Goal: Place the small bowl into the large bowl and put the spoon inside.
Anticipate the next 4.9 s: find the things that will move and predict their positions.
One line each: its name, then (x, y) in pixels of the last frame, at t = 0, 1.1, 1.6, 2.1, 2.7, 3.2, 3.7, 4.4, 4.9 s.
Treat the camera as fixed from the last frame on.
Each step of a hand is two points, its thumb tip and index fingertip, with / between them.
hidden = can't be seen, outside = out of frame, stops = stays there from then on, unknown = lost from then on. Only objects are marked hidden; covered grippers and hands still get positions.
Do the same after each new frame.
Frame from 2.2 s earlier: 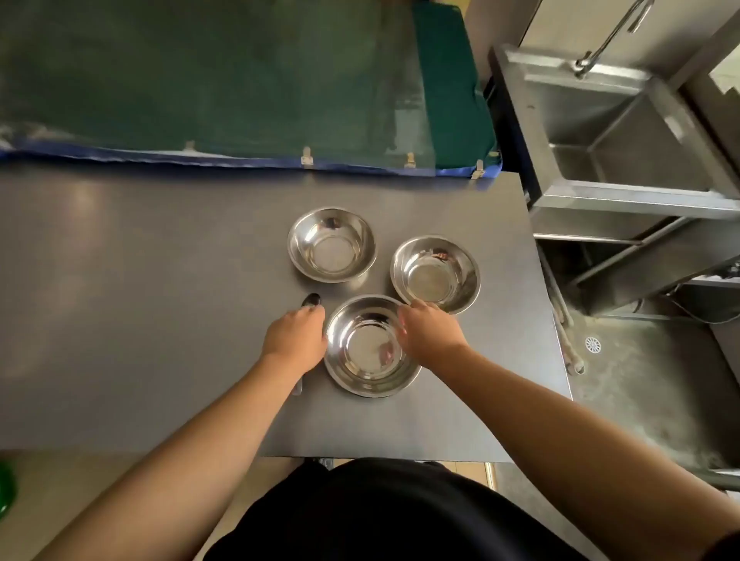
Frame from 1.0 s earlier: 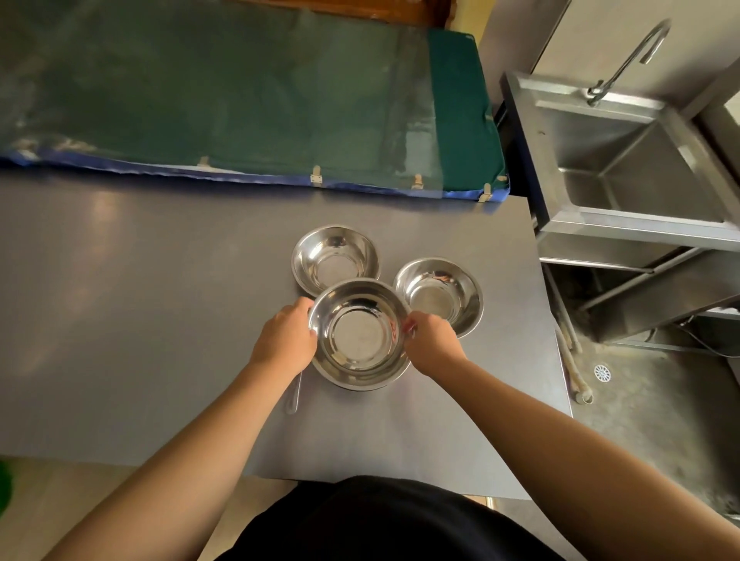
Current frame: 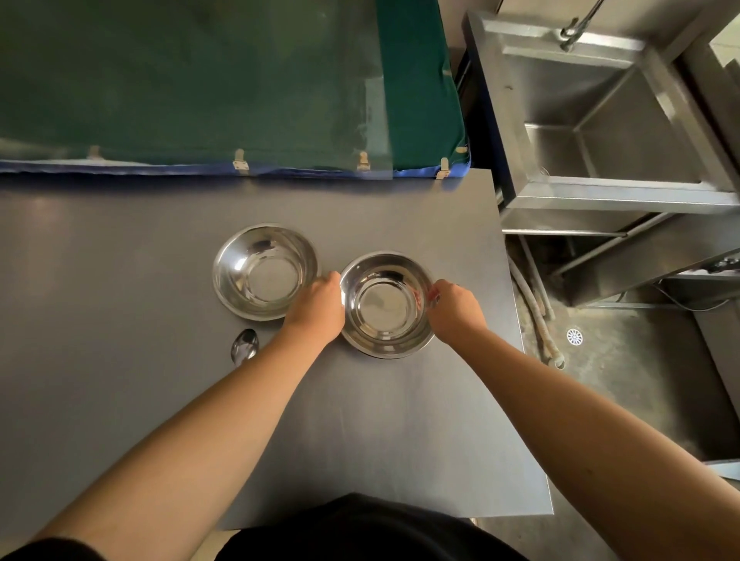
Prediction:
stainless steel bowl: (386, 304) (388, 301) (325, 263) (268, 264) (268, 270) (291, 283) (333, 321) (334, 360) (323, 371)
stainless steel bowl: (386, 308) (388, 304) (316, 266) (255, 266) hidden hidden hidden hidden hidden
stainless steel bowl: (266, 272) (266, 272) (266, 272) (266, 272) (268, 274) (291, 287) (333, 325) (333, 365) hidden
metal spoon: (243, 350) (243, 350) (243, 350) (243, 350) (243, 350) (243, 350) (235, 388) (238, 390) (282, 366)
left hand: (332, 300)/(333, 287) (355, 301)/(343, 280) (290, 259)/(273, 236) (218, 273)/(215, 253) (206, 278)/(215, 260) (249, 289)/(240, 266) (246, 373)/(231, 355) (228, 397)/(225, 400) (267, 379)/(265, 380)
right hand: (442, 300)/(432, 298) (430, 293)/(438, 291) (370, 251)/(380, 241) (321, 256)/(321, 238) (321, 261)/(323, 247) (338, 273)/(344, 260) (376, 316)/(379, 301) (379, 365)/(385, 347) (365, 383)/(374, 361)

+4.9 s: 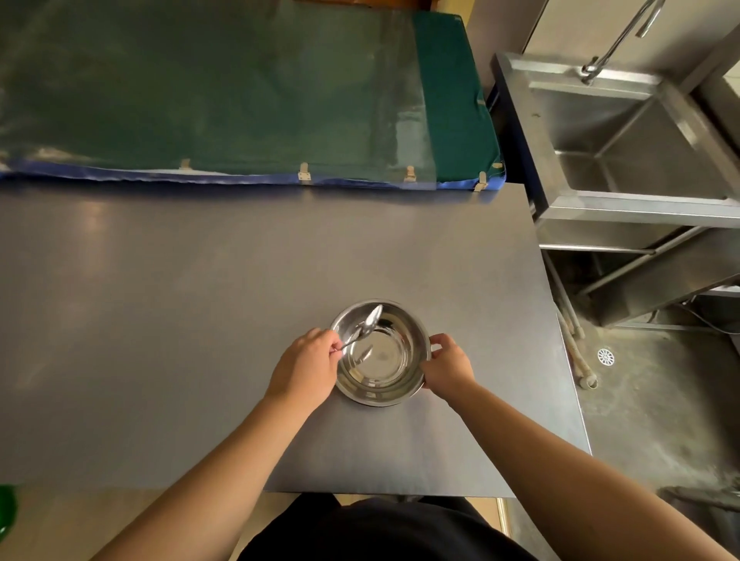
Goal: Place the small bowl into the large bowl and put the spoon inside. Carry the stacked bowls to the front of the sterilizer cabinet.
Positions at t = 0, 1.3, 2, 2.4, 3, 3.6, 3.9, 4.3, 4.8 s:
stainless steel bowl: (379, 353) (379, 356) (393, 376) (494, 408) outside outside hidden hidden hidden
metal spoon: (350, 339) (364, 361) (371, 383) (472, 414) outside outside hidden hidden hidden
left hand: (337, 349)/(335, 350) (349, 351)/(333, 330) (366, 353)/(356, 352) (471, 376)/(462, 368) outside outside unknown
right hand: (419, 363)/(425, 345) (415, 370)/(424, 353) (430, 401)/(442, 387) (539, 438)/(552, 428) outside outside unknown

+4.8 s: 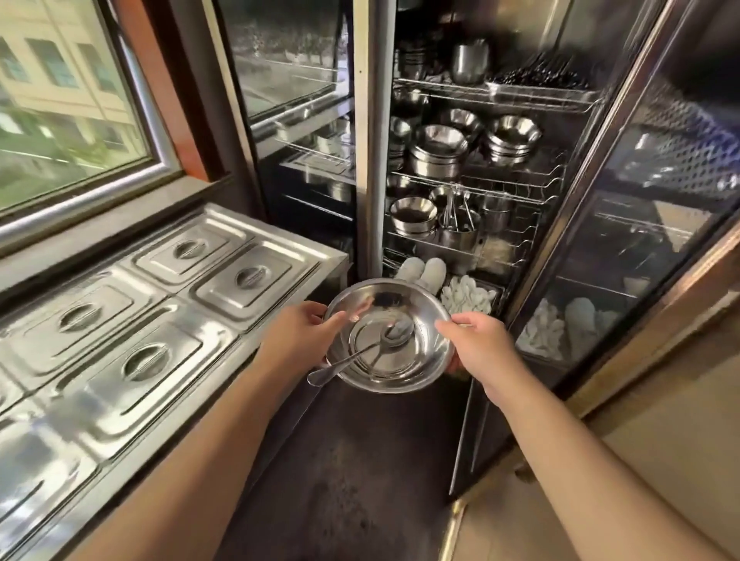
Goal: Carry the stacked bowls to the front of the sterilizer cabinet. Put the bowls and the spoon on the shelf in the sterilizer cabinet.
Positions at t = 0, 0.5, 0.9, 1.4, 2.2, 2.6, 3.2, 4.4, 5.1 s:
stainless steel bowl: (387, 335) (427, 245) (446, 194) (482, 175) (521, 171) stops
metal spoon: (363, 352) (409, 255) (431, 203) (468, 186) (506, 180) (508, 181) (504, 184) (494, 191) (465, 218)
left hand: (348, 312)/(335, 314) (405, 218)/(394, 226) (428, 171)/(417, 181) (464, 158)/(452, 171) (509, 152)/(495, 172) (506, 162)/(498, 172) (485, 178)/(487, 172) (459, 203)/(463, 183) (448, 202)/(463, 183)
right hand: (438, 321)/(444, 323) (464, 242)/(471, 242) (482, 200)/(482, 202) (513, 173)/(515, 184) (547, 172)/(557, 180) (548, 173)/(558, 180) (518, 171)/(520, 182) (491, 188)/(492, 195) (470, 228)/(468, 229)

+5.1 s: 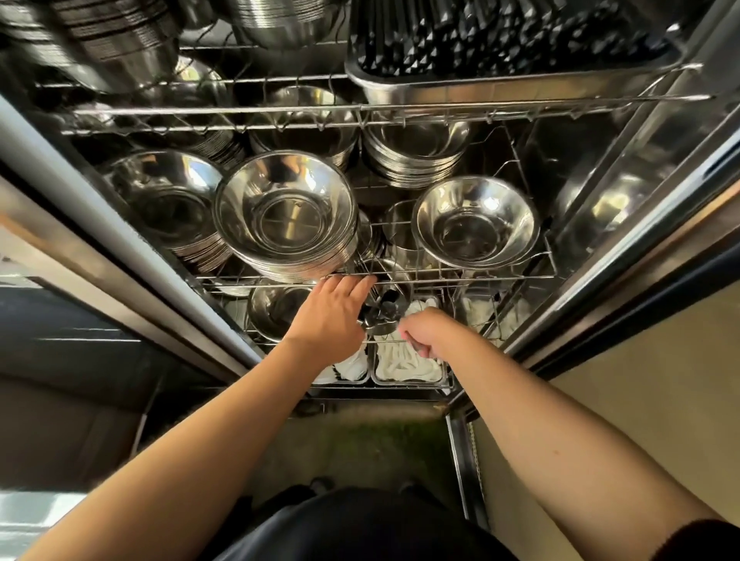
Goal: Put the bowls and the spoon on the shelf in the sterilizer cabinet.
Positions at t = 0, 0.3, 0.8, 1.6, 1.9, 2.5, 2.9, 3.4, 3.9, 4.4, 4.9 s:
stainless steel bowl: (475, 222) (475, 222) (475, 222) (475, 222) (475, 222) (464, 222) (440, 231) (424, 233) stops
metal spoon: (392, 317) (384, 311) (376, 323) hidden hidden hidden hidden hidden hidden hidden hidden
left hand: (356, 321)/(369, 270) (358, 319)/(369, 269) (364, 320)/(370, 271) (401, 291)/(395, 252) (444, 267)/(428, 214) (455, 269)/(423, 216) (453, 286)/(394, 222) (441, 284)/(384, 221) (430, 280)/(388, 227) (458, 370)/(429, 305) unknown
right hand: (409, 336)/(405, 340) (396, 317)/(394, 315) (386, 325)/(385, 322) (439, 287)/(453, 311) (485, 240)/(492, 232) (474, 243)/(522, 212) (452, 253)/(497, 220) (435, 253)/(478, 220) (445, 262)/(473, 222) (522, 355)/(548, 305) unknown

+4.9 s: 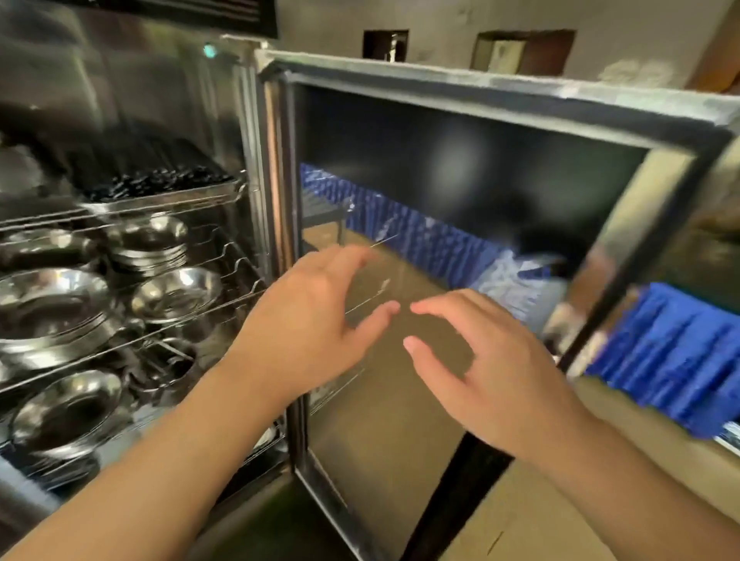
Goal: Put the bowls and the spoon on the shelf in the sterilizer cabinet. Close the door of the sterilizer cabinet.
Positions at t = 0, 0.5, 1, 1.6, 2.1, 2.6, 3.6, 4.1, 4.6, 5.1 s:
glass sterilizer cabinet door: (434, 295) (555, 352) (587, 409) (456, 496) (216, 459) (23, 360) (63, 261) (66, 258) (75, 259) (90, 268)
left hand: (397, 304)/(375, 254) (733, 288)/(676, 184) (668, 291)/(643, 196) (467, 393)/(344, 262) outside outside outside outside outside outside
right hand: (410, 338)/(408, 306) outside/(711, 294) (595, 342)/(617, 267) (464, 425)/(443, 329) outside/(131, 427) outside outside outside outside outside

